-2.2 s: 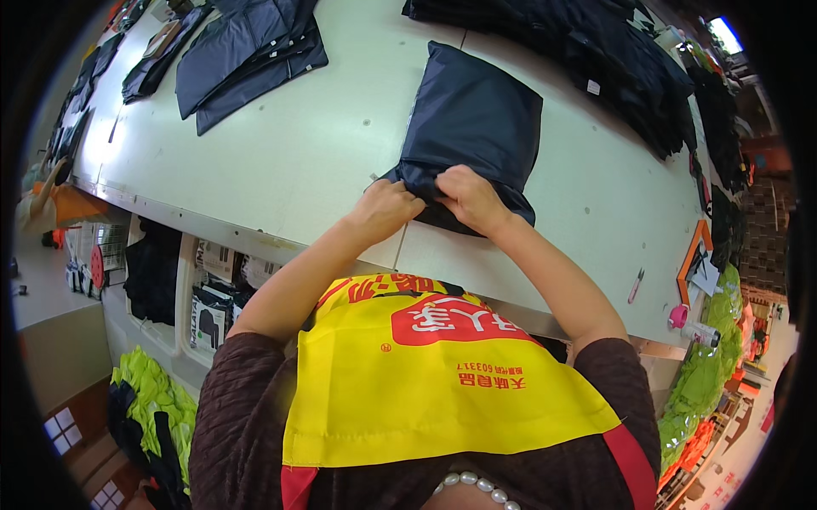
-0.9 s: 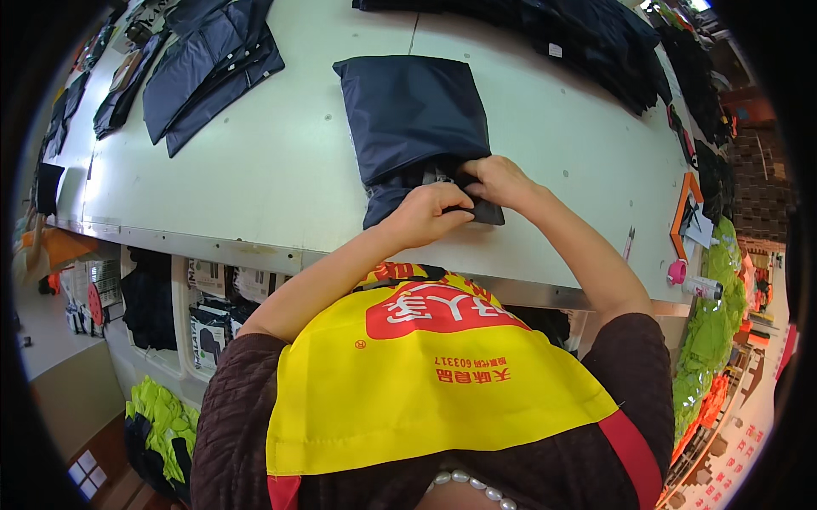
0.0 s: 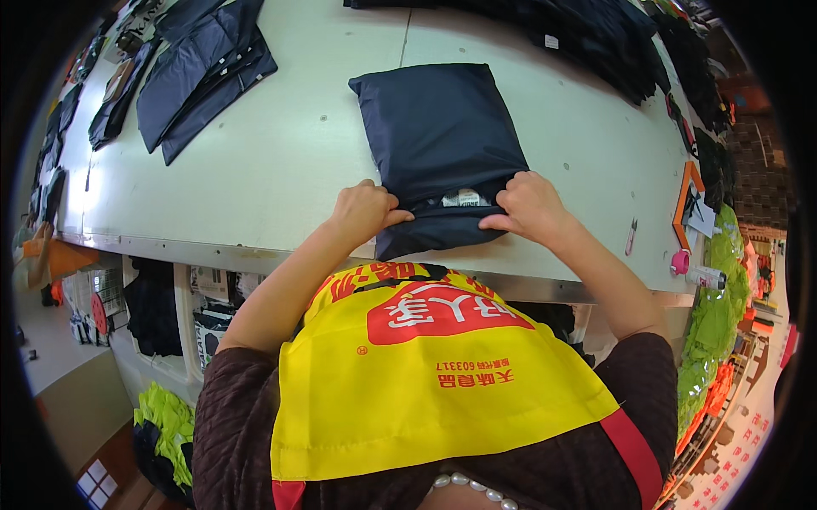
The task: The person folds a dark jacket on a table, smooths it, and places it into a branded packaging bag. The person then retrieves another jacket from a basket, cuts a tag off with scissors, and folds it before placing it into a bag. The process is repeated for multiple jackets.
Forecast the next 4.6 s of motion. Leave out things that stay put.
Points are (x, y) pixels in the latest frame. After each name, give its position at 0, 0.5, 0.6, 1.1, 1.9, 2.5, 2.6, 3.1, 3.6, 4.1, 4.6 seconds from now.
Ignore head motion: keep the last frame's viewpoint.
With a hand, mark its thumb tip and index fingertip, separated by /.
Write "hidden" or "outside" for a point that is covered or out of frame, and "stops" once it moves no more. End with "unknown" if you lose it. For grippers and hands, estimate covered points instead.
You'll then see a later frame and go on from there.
dark jacket package with HIMALAYA label: (442, 153) (450, 151) (450, 151) (450, 149) (449, 154) (453, 162) (450, 163) (448, 146) (397, 209) (327, 257) (233, 321)
left hand: (410, 218)/(384, 213) (461, 219)/(452, 207) (469, 211)/(463, 201) (472, 201)/(466, 198) (467, 197)/(460, 195) (381, 159)/(397, 174) (382, 162)/(394, 177) (430, 155)/(425, 135) (450, 209)/(417, 163) (296, 300)/(284, 299) (230, 357)/(240, 358)
right hand: (484, 223)/(512, 207) (503, 183)/(508, 175) (501, 172)/(501, 167) (523, 190)/(529, 162) (532, 190)/(533, 196) (392, 211)/(402, 209) (377, 224)/(386, 213) (501, 242)/(502, 211) (496, 220)/(509, 202) (410, 270)/(415, 217) (248, 299)/(240, 262)

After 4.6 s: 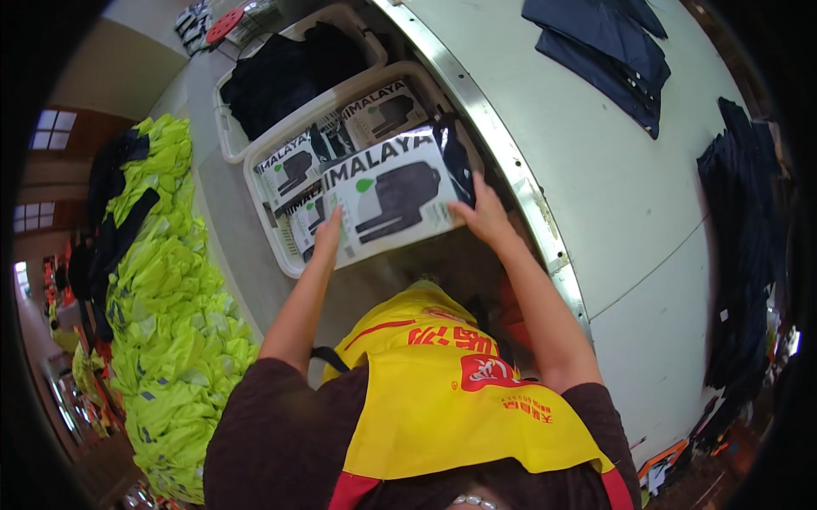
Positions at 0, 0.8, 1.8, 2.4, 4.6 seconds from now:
navy hooded rain jacket: hidden hidden (475, 435) (511, 478) hidden
left hand: (338, 208)/(335, 215) (538, 368)/(545, 364) (593, 443)/(624, 424) (595, 423)/(614, 425) (568, 494)/(578, 485)
right hand: (453, 207)/(478, 174) (457, 400)/(454, 402) (491, 435)/(491, 436) (504, 480)/(502, 478) unknown

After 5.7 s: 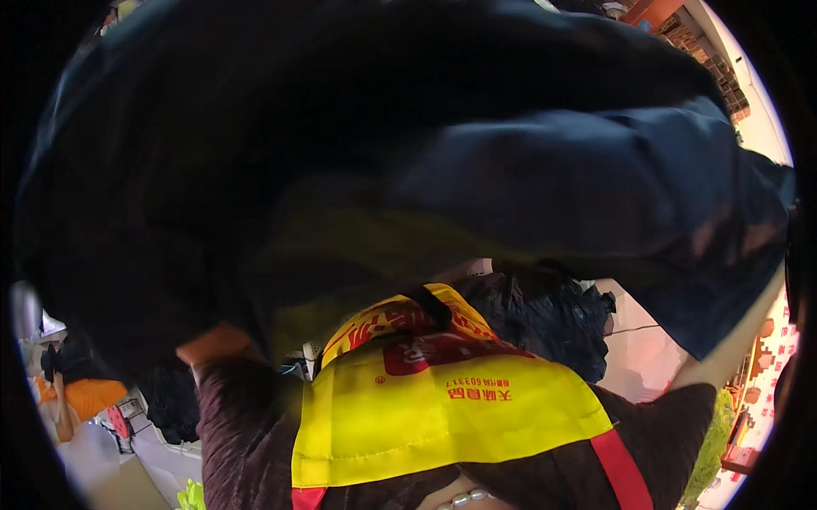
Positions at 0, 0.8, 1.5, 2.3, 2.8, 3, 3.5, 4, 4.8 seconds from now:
navy hooded rain jacket: (408, 178) (374, 189) (426, 101) (403, 154) (386, 144) (396, 127) (400, 133) (403, 133) (409, 147)
left hand: (161, 172)/(145, 153) (311, 200)/(290, 197) (254, 60)/(228, 52) (360, 161)/(340, 151) (442, 139)/(438, 130) (426, 145)/(428, 119) (407, 168)/(408, 155) (422, 163)/(423, 163) (397, 107)/(370, 107)
right hand: (746, 218)/(741, 218) (442, 205)/(428, 197) (506, 57)/(503, 45) (479, 151)/(485, 140) (412, 22)/(407, 13) outside (453, 164)/(446, 151) (412, 138)/(409, 131) (474, 127)/(469, 121)

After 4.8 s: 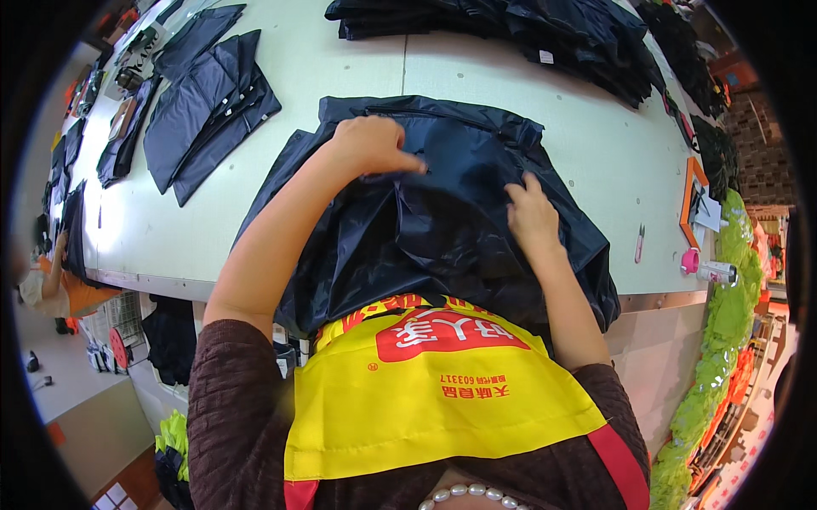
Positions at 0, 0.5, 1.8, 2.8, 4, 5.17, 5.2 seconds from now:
navy hooded rain jacket: (428, 217) (427, 216) (411, 216) (395, 203) (458, 217) (455, 210) (455, 210)
pink thread snips: (640, 244) (640, 244) (640, 244) (640, 244) (633, 238) (573, 146) (572, 146)
left hand: (419, 168)/(390, 151) (387, 196)/(355, 194) (392, 212)/(394, 176) (330, 91)/(326, 90) (534, 143)/(533, 137) (536, 133)/(533, 137) (536, 133)/(533, 137)
right hand: (516, 200)/(512, 188) (560, 176)/(564, 170) (467, 167)/(487, 173) (435, 237)/(436, 195) (625, 242)/(628, 249) (567, 163)/(571, 154) (567, 163)/(572, 154)

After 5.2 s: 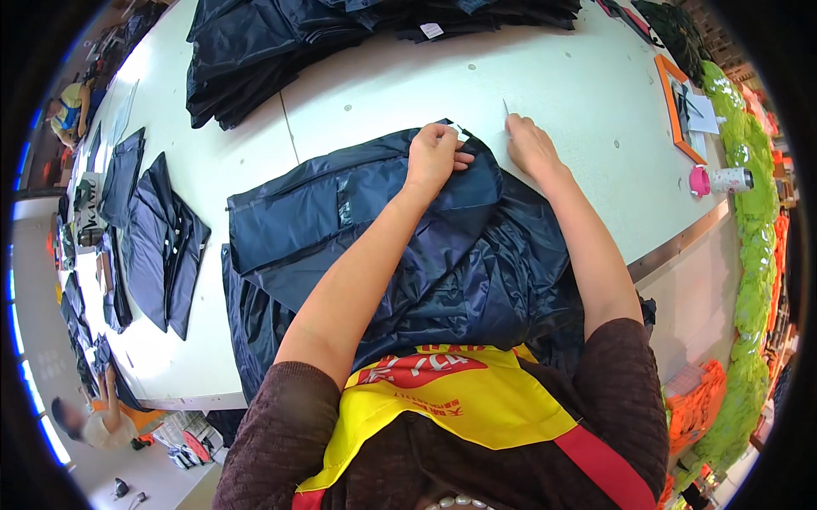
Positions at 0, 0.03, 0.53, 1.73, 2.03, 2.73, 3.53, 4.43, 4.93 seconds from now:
navy hooded rain jacket: (408, 252) (408, 253) (409, 255) (425, 262) (423, 264) (389, 280) (381, 273) (361, 280) (370, 276)
pink thread snips: (509, 119) (508, 120) (486, 167) (598, 163) stops
left hand: (455, 132)/(456, 134) (455, 131)/(456, 134) (454, 135)/(458, 136) (323, 212)/(322, 200) (309, 324)/(281, 303) (300, 319)/(277, 304) (305, 270)/(296, 279) (288, 279)/(271, 271) (355, 262)/(356, 237)
right hand: (512, 139)/(513, 125) (512, 140)/(515, 125) (499, 175)/(479, 164) (600, 166)/(608, 157) (559, 285)/(603, 243) (572, 235)/(581, 207) (475, 252)/(487, 246) (384, 241)/(366, 219) (374, 234)/(362, 207)

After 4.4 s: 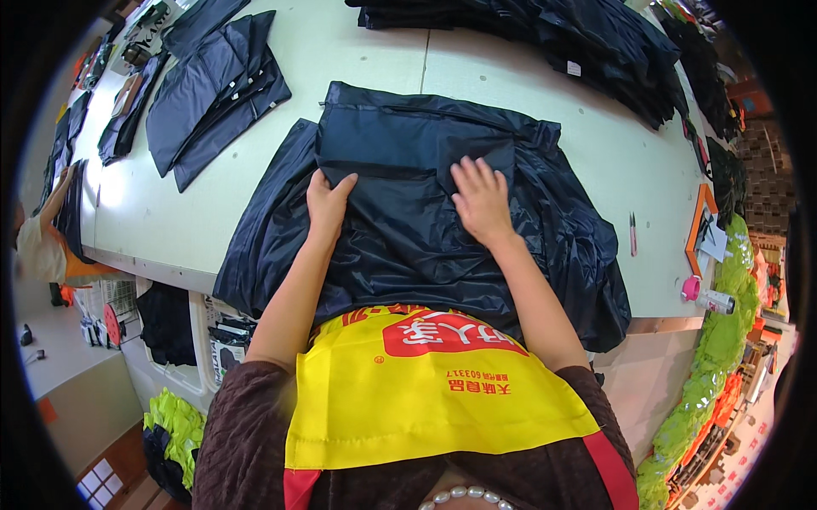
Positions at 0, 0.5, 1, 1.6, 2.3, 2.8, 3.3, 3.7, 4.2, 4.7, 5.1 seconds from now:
navy hooded rain jacket: (419, 217) (424, 219) (423, 219) (421, 220) (423, 219) (424, 217) (426, 211) (431, 210) (433, 207) (430, 202) (417, 201)
left hand: (354, 178)/(334, 164) (423, 198)/(437, 178) (428, 215)/(431, 195) (408, 183)/(403, 163) (433, 192)/(431, 185) (430, 178)/(425, 175) (436, 177)/(431, 171) (440, 172)/(440, 159) (443, 153)/(444, 139) (445, 140)/(450, 125) (446, 133)/(451, 118)
right hand: (461, 193)/(460, 167) (460, 182)/(463, 156) (466, 270)/(454, 247) (448, 193)/(457, 156) (450, 205)/(448, 189) (450, 192)/(451, 176) (456, 186)/(454, 168) (455, 174)/(455, 158) (458, 153)/(460, 139) (472, 124)/(471, 119) (458, 106)/(459, 101)

